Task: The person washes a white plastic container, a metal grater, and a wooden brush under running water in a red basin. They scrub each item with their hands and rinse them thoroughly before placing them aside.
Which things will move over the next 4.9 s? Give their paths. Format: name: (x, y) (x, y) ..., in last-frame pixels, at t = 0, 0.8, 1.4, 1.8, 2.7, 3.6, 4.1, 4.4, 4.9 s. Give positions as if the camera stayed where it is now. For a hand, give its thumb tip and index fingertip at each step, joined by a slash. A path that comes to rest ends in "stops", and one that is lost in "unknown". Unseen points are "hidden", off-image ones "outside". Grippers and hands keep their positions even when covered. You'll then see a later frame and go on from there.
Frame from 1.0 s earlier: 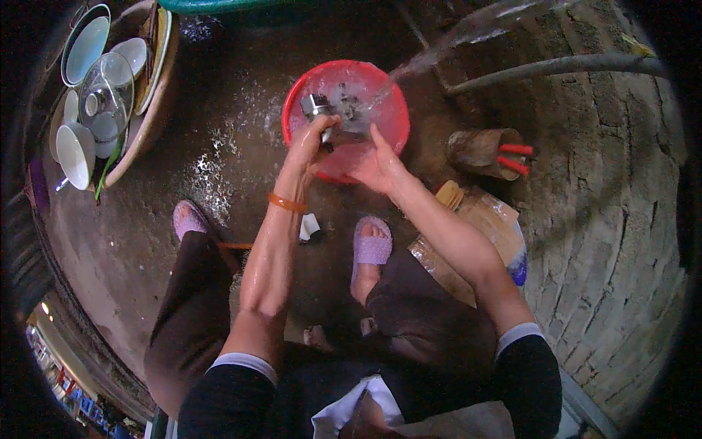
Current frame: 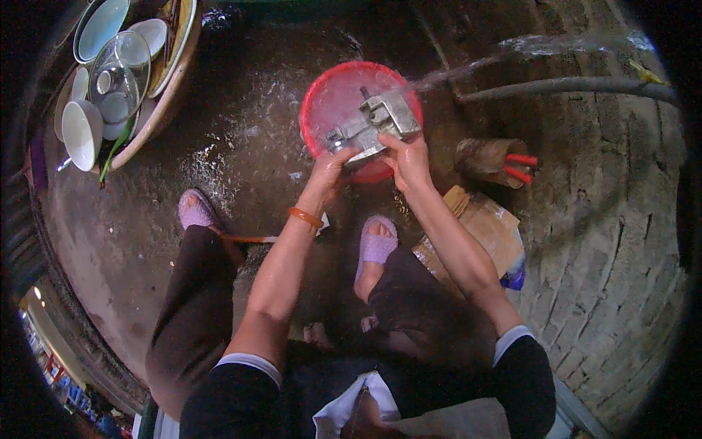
metal grater: (375, 126) (388, 134) (392, 140) (380, 139) (369, 160) (374, 125) (358, 131) (346, 110) (377, 118)
left hand: (352, 144)/(357, 147) (332, 131)/(354, 130) (349, 120)/(360, 126) (374, 120)/(371, 143) (370, 143)/(403, 155) (360, 96)/(382, 104) (343, 101)/(366, 108) (326, 94)/(351, 86) (361, 105)/(390, 100)
right hand: (383, 136)/(394, 119) (410, 146)/(407, 137) (408, 149)/(409, 131) (388, 126)/(395, 113) (362, 102)/(366, 103) (404, 175)/(398, 164) (436, 156)/(444, 149) (372, 116)/(376, 97) (402, 117)/(403, 113)

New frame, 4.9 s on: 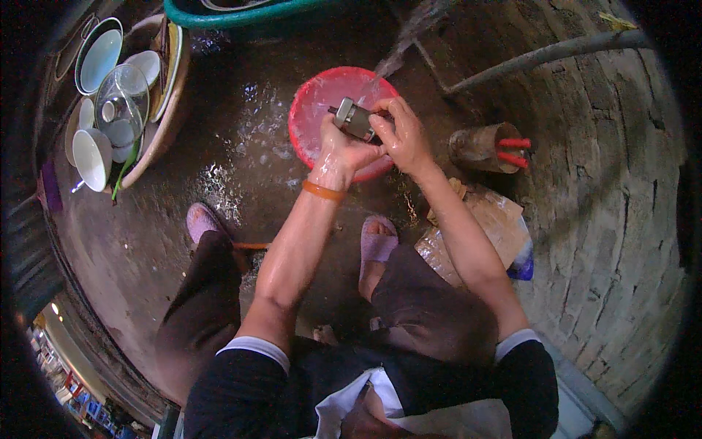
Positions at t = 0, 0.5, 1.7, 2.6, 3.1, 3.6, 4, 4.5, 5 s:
metal grater: (356, 120) (344, 122) (399, 54) (338, 149) (365, 113) (399, 74) (373, 87) (344, 117) (434, 127)
orange-handled brush with white head: (257, 246) (257, 246) (466, 174) (356, 56) (352, 28) (505, 74) (514, 246) outside hidden
left hand: (341, 109)/(369, 101) (320, 110)/(347, 104) (391, 34)/(416, 45) (353, 123)/(332, 177) (354, 84)/(379, 87) (392, 46)/(402, 50) (367, 53)/(378, 65) (352, 82)/(358, 105) (457, 85)/(438, 126)
right hand: (378, 115)/(380, 111) (352, 184)/(352, 180) (454, 235)/(449, 235) (365, 86)/(383, 86) (369, 66)/(385, 68) (505, 170)/(505, 163) (483, 263)/(482, 266) (397, 51)/(406, 68) (578, 64)/(564, 75)

